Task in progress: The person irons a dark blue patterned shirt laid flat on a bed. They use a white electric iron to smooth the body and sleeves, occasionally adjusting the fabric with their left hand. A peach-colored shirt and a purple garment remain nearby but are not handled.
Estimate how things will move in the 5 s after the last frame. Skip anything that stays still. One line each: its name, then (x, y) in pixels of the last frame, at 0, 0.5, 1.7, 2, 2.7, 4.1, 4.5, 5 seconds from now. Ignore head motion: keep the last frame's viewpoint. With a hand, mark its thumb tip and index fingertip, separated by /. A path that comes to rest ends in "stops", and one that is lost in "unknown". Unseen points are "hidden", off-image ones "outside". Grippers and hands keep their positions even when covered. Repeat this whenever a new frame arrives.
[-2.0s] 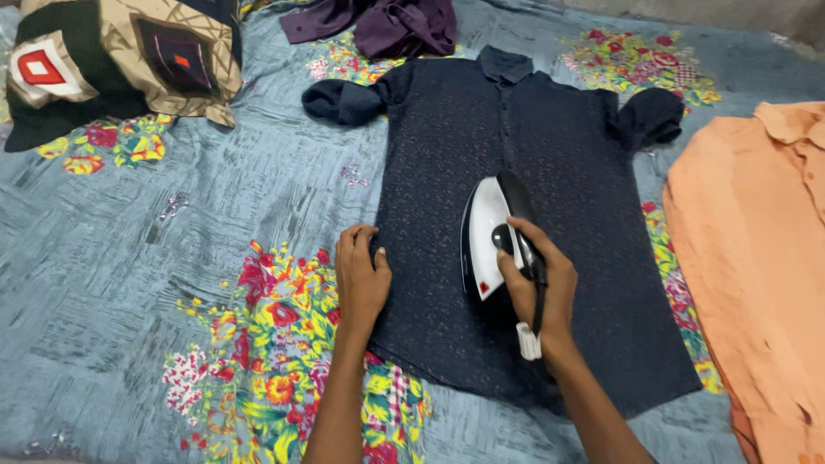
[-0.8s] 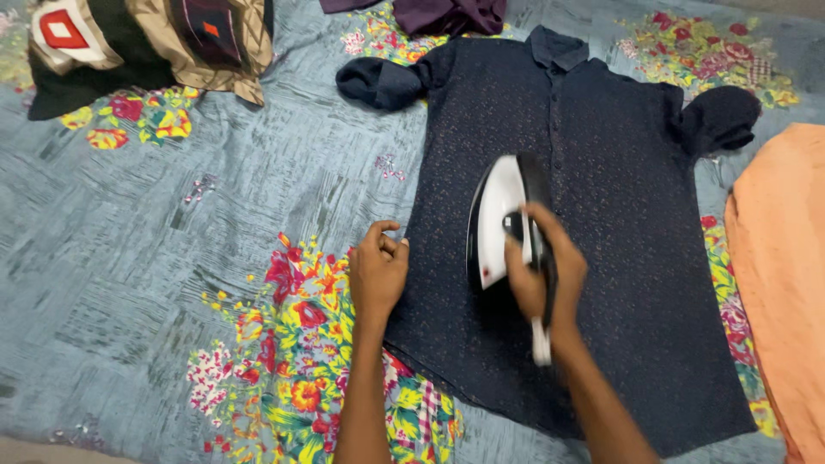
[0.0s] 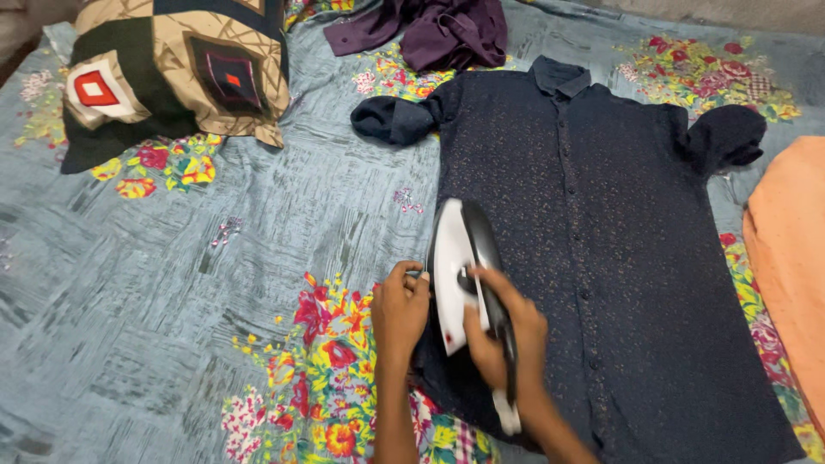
white and black electric iron: (465, 281) (492, 346) (488, 234) (482, 156) (476, 300) (462, 334) (471, 198) (469, 92)
left hand: (425, 274)/(419, 268) (419, 277)/(413, 262) (429, 226)/(432, 206) (430, 225)/(433, 205) (423, 225)/(432, 212) (426, 229)/(434, 219) (428, 228)/(434, 219) (439, 223)/(434, 211)
right hand: (473, 311)/(478, 272) (509, 384)/(512, 332) (499, 263)/(503, 226) (490, 164)/(493, 131) (484, 332)/(489, 291) (472, 371)/(480, 328) (482, 213)/(485, 177) (474, 94)/(480, 62)

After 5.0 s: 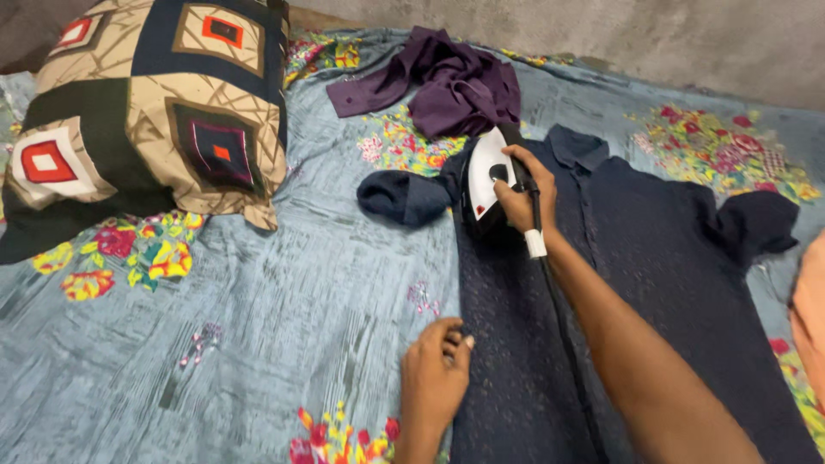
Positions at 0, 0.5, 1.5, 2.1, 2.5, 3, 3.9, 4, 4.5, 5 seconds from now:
white and black electric iron: (494, 180) (506, 182) outside outside outside outside (676, 191) (682, 193) (733, 271) (676, 189)
left hand: (466, 340)/(458, 322) (460, 339)/(454, 322) (465, 447)/(445, 385) (437, 459)/(421, 424) outside (657, 415)/(658, 379) (636, 335)/(623, 305) (635, 334)/(621, 303) (637, 343)/(625, 310) (630, 339)/(617, 305)
right hand: (500, 184)/(508, 149) (511, 188)/(519, 156) outside outside/(640, 438) outside outside (682, 198)/(690, 168) (691, 199)/(698, 170) (745, 282)/(756, 251) (680, 198)/(690, 169)

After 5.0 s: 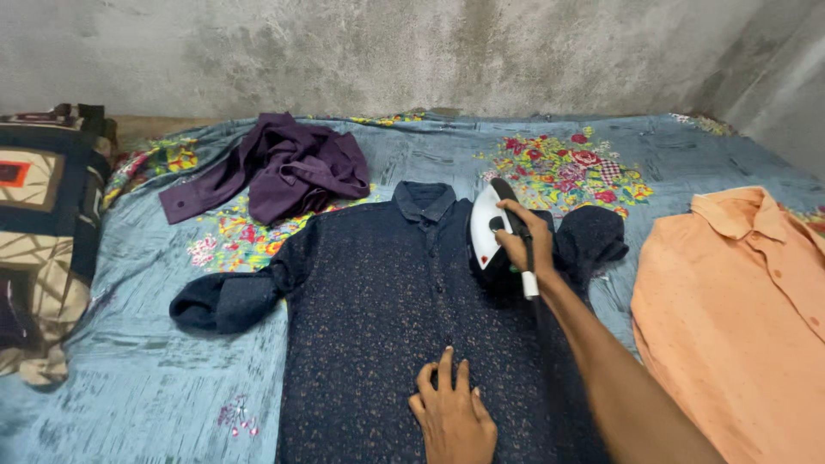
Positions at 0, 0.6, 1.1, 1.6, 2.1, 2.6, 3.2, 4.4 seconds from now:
white and black electric iron: (496, 228) (485, 311) (476, 213) (571, 355) (606, 422) (552, 280) outside (538, 453)
left hand: (473, 396)/(461, 360) (469, 395)/(455, 364) (451, 377)/(443, 351) (467, 386)/(458, 362) outside/(483, 452) outside/(478, 438) outside outside
right hand: (501, 236)/(503, 207) (501, 322)/(494, 285) (479, 220)/(481, 194) (584, 372)/(582, 330) (625, 448)/(620, 399) (561, 290)/(561, 258) outside outside/(549, 420)

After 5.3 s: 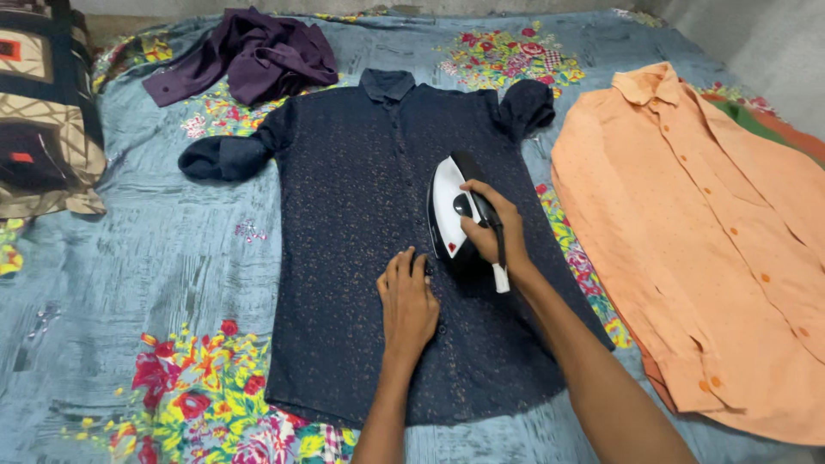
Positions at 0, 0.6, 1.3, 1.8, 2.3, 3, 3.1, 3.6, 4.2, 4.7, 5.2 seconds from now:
white and black electric iron: (460, 210) (508, 357) (530, 247) (594, 356) (522, 217) (506, 298) (486, 251) (487, 296) (471, 247) (522, 369) (409, 356)
left hand: (425, 280)/(420, 255) (441, 282)/(422, 256) (443, 287)/(426, 259) (443, 285)/(426, 260) (443, 287)/(425, 261) (441, 284)/(427, 261) (436, 282)/(427, 260) (424, 282)/(423, 255) (422, 276)/(422, 264) (375, 305)/(376, 280) (315, 316)/(316, 284)
right hand: (467, 224)/(466, 190) (525, 392)/(520, 349) (545, 265)/(543, 230) (614, 386)/(616, 350) (530, 233)/(533, 199) (526, 317)/(526, 282) (500, 262)/(501, 227) (512, 318)/(508, 280) (487, 263)/(484, 230) (545, 390)/(543, 346) (425, 377)/(423, 338)

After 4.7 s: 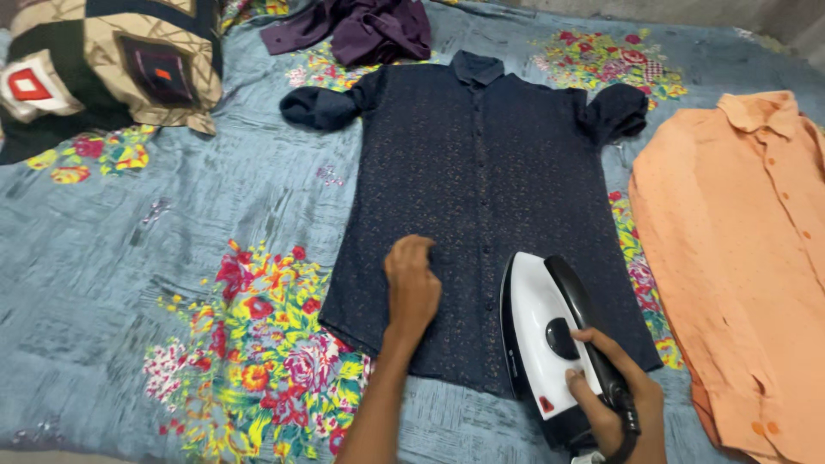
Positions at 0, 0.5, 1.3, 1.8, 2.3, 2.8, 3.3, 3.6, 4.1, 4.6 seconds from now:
white and black electric iron: (552, 348) (448, 309) (448, 189) (478, 187) (563, 201) (549, 186) (561, 183) (553, 179) stops
dark blue patterned shirt: (483, 209) (483, 209) (483, 209) (483, 209) (483, 209) (483, 209) (483, 209) (483, 209) (483, 209) (455, 189)
left hand: (422, 265)/(429, 242) (367, 264)/(373, 235) (375, 256)/(384, 241) (497, 251)/(473, 217) (542, 261)/(543, 231) (544, 249)/(531, 221) (540, 258)/(520, 225) (456, 234)/(446, 207) (330, 190)/(330, 182) (330, 187)/(329, 180)
right hand: (570, 373)/(578, 332) (458, 331)/(464, 297) (444, 217)/(454, 189) (461, 310)/(459, 280) (503, 284)/(510, 257) (520, 283)/(520, 261) (535, 270)/(534, 262) (500, 284)/(493, 273) (333, 132)/(315, 113) (386, 98)/(401, 88)

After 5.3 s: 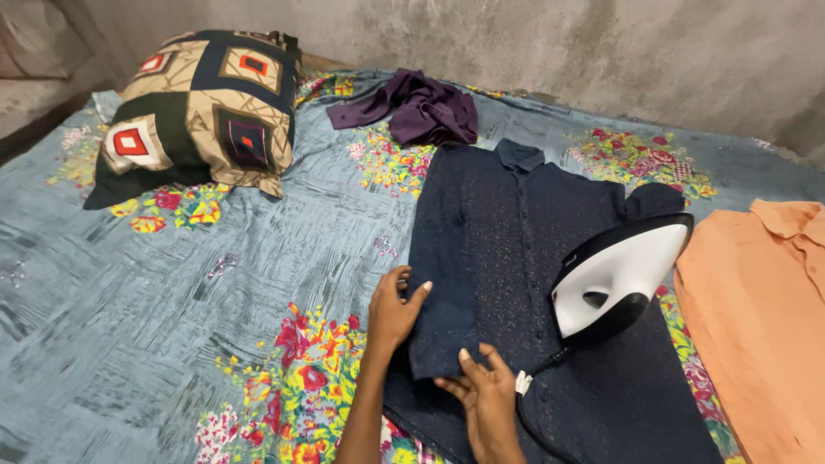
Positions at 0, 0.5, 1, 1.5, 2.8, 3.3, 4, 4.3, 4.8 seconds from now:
white and black electric iron: (616, 281) (616, 281) (616, 281) (616, 281) (617, 275) (479, 359) (452, 207) (461, 247) (466, 222)
left hand: (427, 287)/(407, 269) (412, 306)/(386, 277) (389, 289)/(381, 280) (435, 295)/(436, 294) (403, 302)/(387, 284) (400, 304)/(401, 275) (406, 300)/(406, 271) (405, 291)/(408, 268) (414, 183)/(411, 182)
right hand: (462, 360)/(460, 350) (431, 391)/(449, 345) (459, 316)/(452, 301) (482, 343)/(476, 329) (571, 321)/(610, 323) (499, 311)/(486, 334) (451, 161)/(450, 184) (461, 199)/(459, 228) (473, 178)/(467, 203)

